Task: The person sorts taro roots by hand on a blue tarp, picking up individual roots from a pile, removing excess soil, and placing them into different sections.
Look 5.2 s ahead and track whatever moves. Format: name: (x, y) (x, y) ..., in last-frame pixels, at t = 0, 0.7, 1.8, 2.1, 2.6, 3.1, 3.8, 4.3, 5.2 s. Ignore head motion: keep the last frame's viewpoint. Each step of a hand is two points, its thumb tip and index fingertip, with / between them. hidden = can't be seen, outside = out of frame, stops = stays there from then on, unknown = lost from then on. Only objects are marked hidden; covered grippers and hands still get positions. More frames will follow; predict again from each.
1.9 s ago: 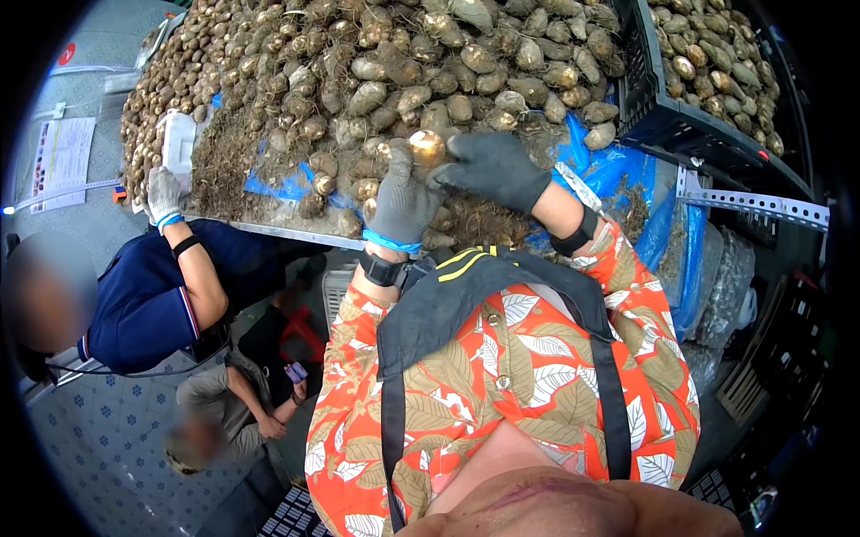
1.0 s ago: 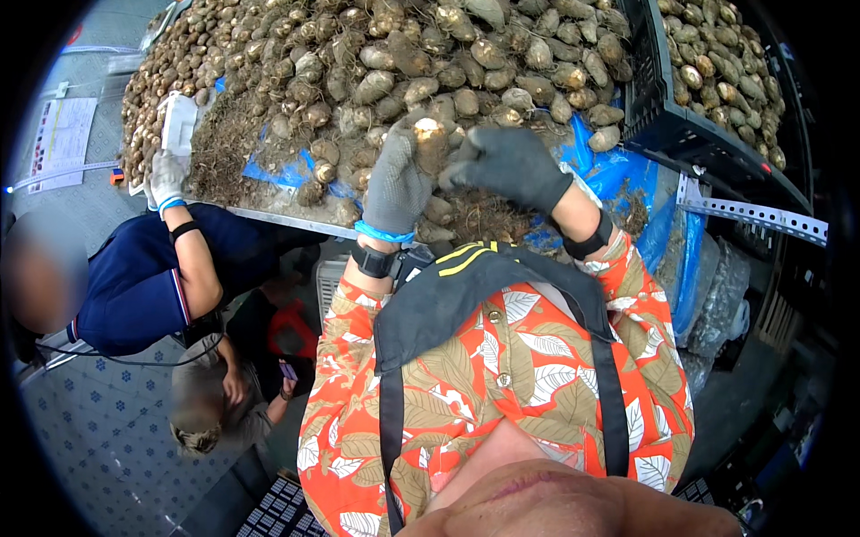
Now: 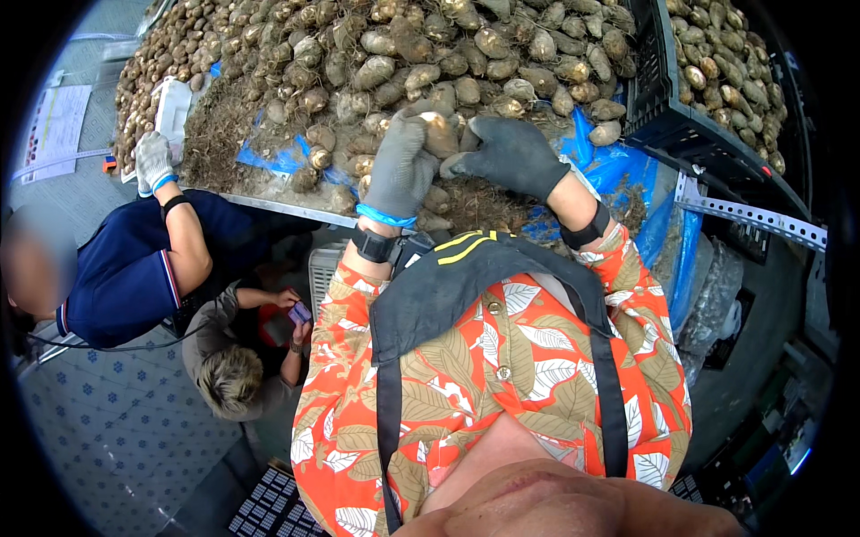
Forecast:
tapered taro root with a pale cut end: (438, 134) (441, 144) (449, 140) (434, 132) (390, 90) hidden hidden hidden hidden
left hand: (416, 121)/(429, 100) (433, 124)/(440, 113) (436, 135)/(439, 119) (425, 131)/(428, 117) (371, 94)/(378, 75) (180, 84)/(185, 56) (433, 130)/(425, 99) (437, 145)/(437, 96) (430, 139)/(401, 72)
right hand: (459, 161)/(476, 157) (455, 168)/(459, 161) (464, 121)/(460, 109) (470, 120)/(466, 115) (494, 124)/(511, 123) (506, 165)/(515, 154) (470, 129)/(471, 110) (479, 159)/(485, 153) (476, 98)/(465, 104)

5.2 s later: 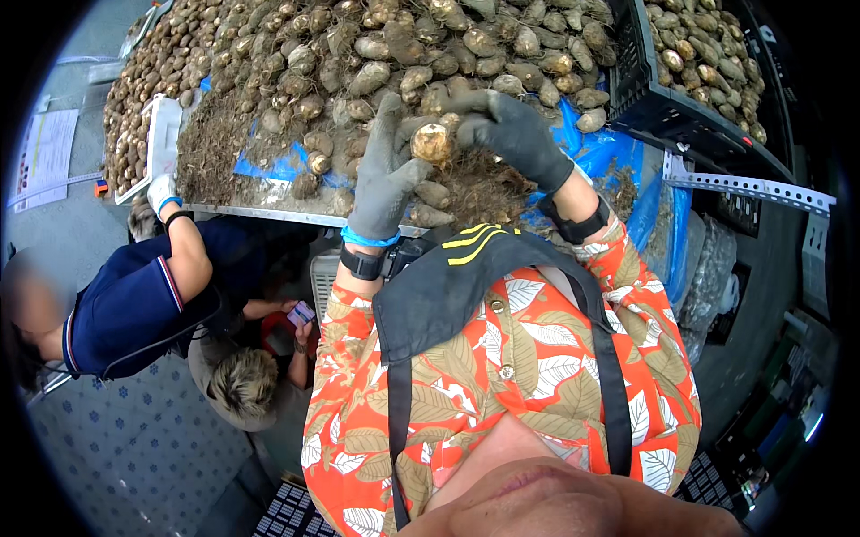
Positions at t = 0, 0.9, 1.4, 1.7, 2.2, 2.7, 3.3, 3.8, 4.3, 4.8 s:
plump brown taro root: (431, 144) (421, 136) (415, 144) (429, 161) (421, 157) (401, 172) (391, 154) (381, 147) (379, 149) (397, 129)
left hand: (422, 163)/(392, 98) (393, 126)/(421, 113) (395, 145)/(423, 115) (452, 169)/(433, 105) (395, 144)/(441, 140) (367, 139)/(415, 126) (407, 156)/(410, 133) (361, 132)/(400, 116) (363, 138)/(398, 113) (363, 132)/(408, 128)
right hand: (466, 120)/(456, 127) (442, 170)/(439, 165) (442, 157)/(431, 119) (442, 150)/(436, 139) (464, 145)/(457, 124) (458, 147)/(448, 122) (428, 160)/(425, 133) (439, 174)/(435, 159) (426, 136)/(433, 123) (414, 150)/(430, 133)

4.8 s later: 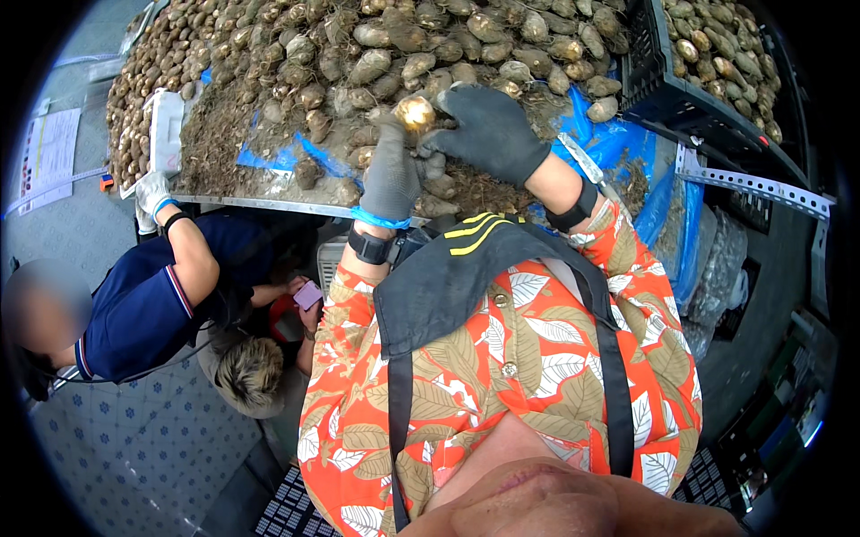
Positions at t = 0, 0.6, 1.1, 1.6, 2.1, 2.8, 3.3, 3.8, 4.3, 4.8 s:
plump brown taro root: (414, 114) (419, 116) (414, 120) (427, 121) (412, 121) (423, 132) (427, 134) (414, 101) (417, 127) (434, 140)
left hand: (379, 118)/(425, 113) (391, 120)/(417, 97) (406, 126)/(412, 93) (415, 124)/(423, 95) (394, 116)/(400, 99) (411, 131)/(404, 91) (409, 135)/(403, 93) (402, 116)/(379, 78) (433, 135)/(417, 95) (448, 161)/(400, 67)
right hand: (432, 136)/(448, 118) (447, 142)/(450, 129) (440, 160)/(457, 146) (448, 143)/(464, 125) (460, 143)/(475, 128) (458, 143)/(459, 131) (452, 114)/(446, 98) (444, 144)/(433, 127) (465, 103)/(455, 109) (449, 114)/(441, 102)

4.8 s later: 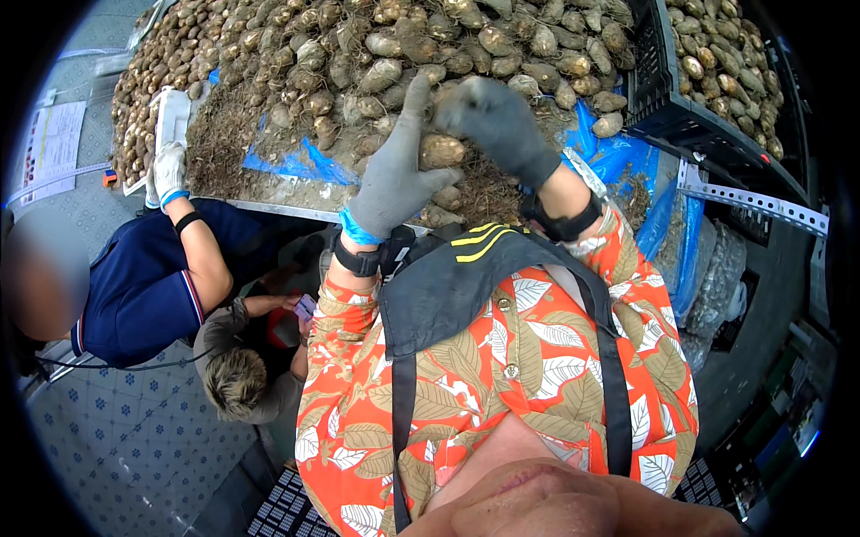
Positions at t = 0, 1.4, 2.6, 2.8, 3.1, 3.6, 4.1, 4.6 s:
long taro root with a white tip: hidden (448, 159) (454, 194) (445, 168) (441, 141) (443, 124) (438, 126) (439, 132)
left hand: (453, 171)/(409, 76) (443, 175)/(436, 139) (457, 209)/(454, 170) (424, 173)/(444, 143) (432, 161)/(434, 120) (442, 150)/(438, 116) (435, 147)/(422, 111) (433, 151)/(446, 122)
right hand: (455, 124)/(448, 112) (504, 144)/(510, 143) (488, 182)/(486, 172) (496, 168)/(488, 149) (490, 157)/(477, 128) (460, 159)/(454, 137) (457, 155)/(474, 144) (464, 132)/(449, 101)

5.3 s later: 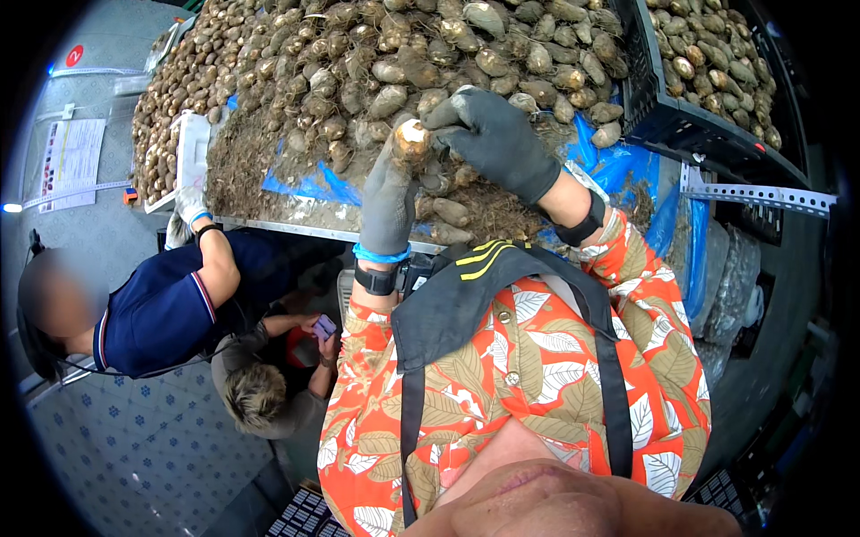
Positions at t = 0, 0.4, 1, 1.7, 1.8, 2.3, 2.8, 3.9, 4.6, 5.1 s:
long taro root with a white tip: (411, 141) (410, 133) (424, 138) (418, 164) (424, 173) (430, 162) (458, 165) (465, 145) (473, 161) (465, 166)
left hand: (395, 151)/(409, 125) (398, 151)/(408, 124) (413, 151)/(421, 128) (403, 150)/(421, 145) (421, 164)/(423, 154) (413, 153)/(418, 147) (426, 141)/(434, 145) (465, 168)/(470, 168) (444, 162)/(447, 151) (436, 174)/(434, 155)
right hand: (443, 138)/(430, 121) (452, 155)/(447, 131) (445, 162)/(461, 145) (440, 196)/(452, 184) (451, 204)/(459, 192) (464, 178)/(442, 140) (454, 183)/(438, 139) (477, 147)/(462, 119) (469, 173)/(458, 141) (461, 194)/(451, 137)

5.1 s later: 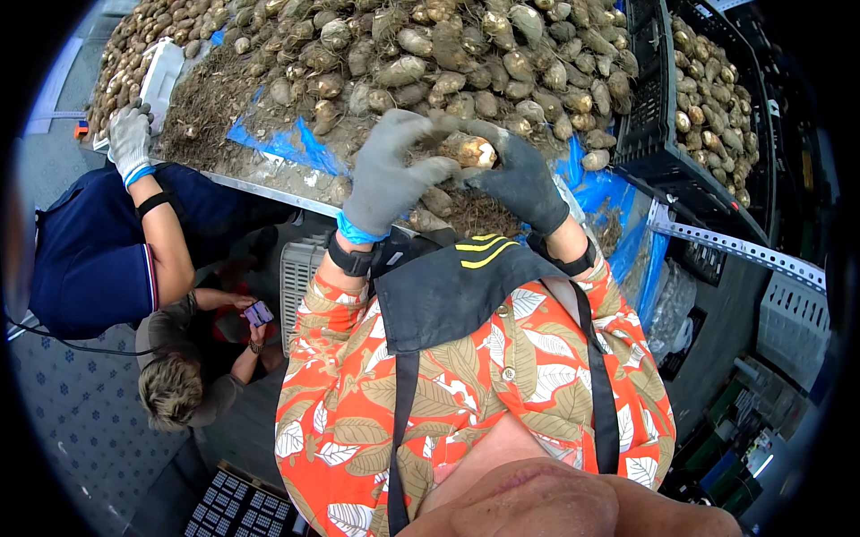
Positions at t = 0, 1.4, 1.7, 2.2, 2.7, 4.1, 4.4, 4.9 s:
long taro root with a white tip: (469, 152) (466, 160) (471, 164) (481, 159) (472, 173) (478, 163) (487, 146) (461, 151)
left hand: (438, 153)/(442, 134) (458, 161)/(453, 144) (446, 137)/(450, 134) (460, 172)/(466, 137) (407, 130)/(416, 131) (456, 192)/(470, 182) (415, 166)/(413, 148) (434, 168)/(434, 147)
right hand: (459, 179)/(460, 120) (460, 195)/(461, 134) (467, 197)/(469, 131) (472, 184)/(483, 119) (464, 202)/(475, 122) (467, 176)/(478, 114) (491, 169)/(501, 104) (477, 168)/(458, 152)

